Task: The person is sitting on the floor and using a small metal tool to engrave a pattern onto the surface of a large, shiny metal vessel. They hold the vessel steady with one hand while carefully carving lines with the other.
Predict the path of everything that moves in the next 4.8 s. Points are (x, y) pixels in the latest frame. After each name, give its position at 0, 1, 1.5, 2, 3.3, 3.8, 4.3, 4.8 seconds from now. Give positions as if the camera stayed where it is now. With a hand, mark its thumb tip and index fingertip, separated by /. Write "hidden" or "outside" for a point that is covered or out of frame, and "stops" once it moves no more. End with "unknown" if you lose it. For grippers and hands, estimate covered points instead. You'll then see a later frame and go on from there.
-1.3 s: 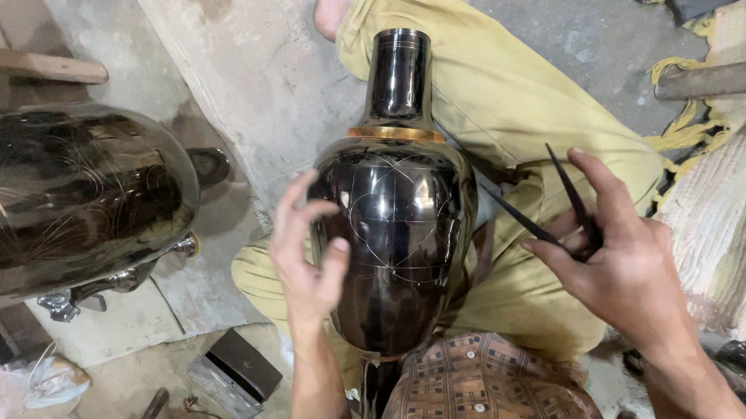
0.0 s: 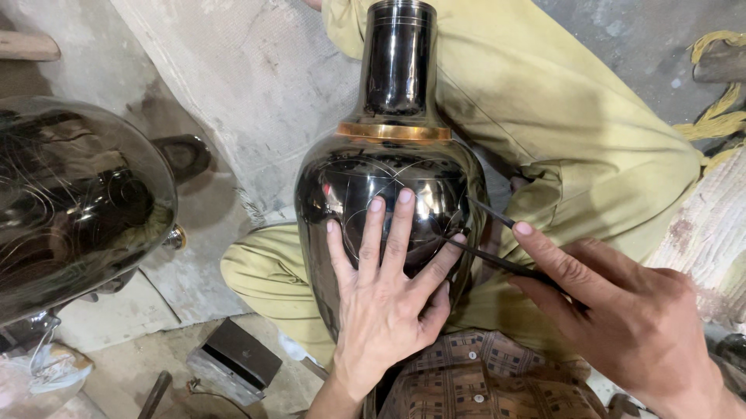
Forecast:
black metal vase with brass collar: (390, 209) (383, 205) (383, 208) (388, 213) (369, 258) (350, 277) (352, 275) (373, 238)
dark metal divider compass: (519, 254) (480, 206) (495, 206) (526, 225) (472, 282) (439, 279) (464, 258) (463, 272)
left hand: (442, 287)/(459, 240) (440, 285)/(452, 236) (437, 287)/(451, 240) (442, 289)/(442, 255) (352, 327)/(357, 233) (341, 313)/(343, 228) (343, 312)/(348, 226) (378, 254)/(413, 221)
right hand: (520, 294)/(525, 223) (485, 228)/(429, 184) (494, 243)/(462, 177) (500, 256)/(496, 181) (457, 345)/(438, 278) (433, 310)/(434, 275) (494, 285)/(463, 255) (451, 304)/(473, 234)

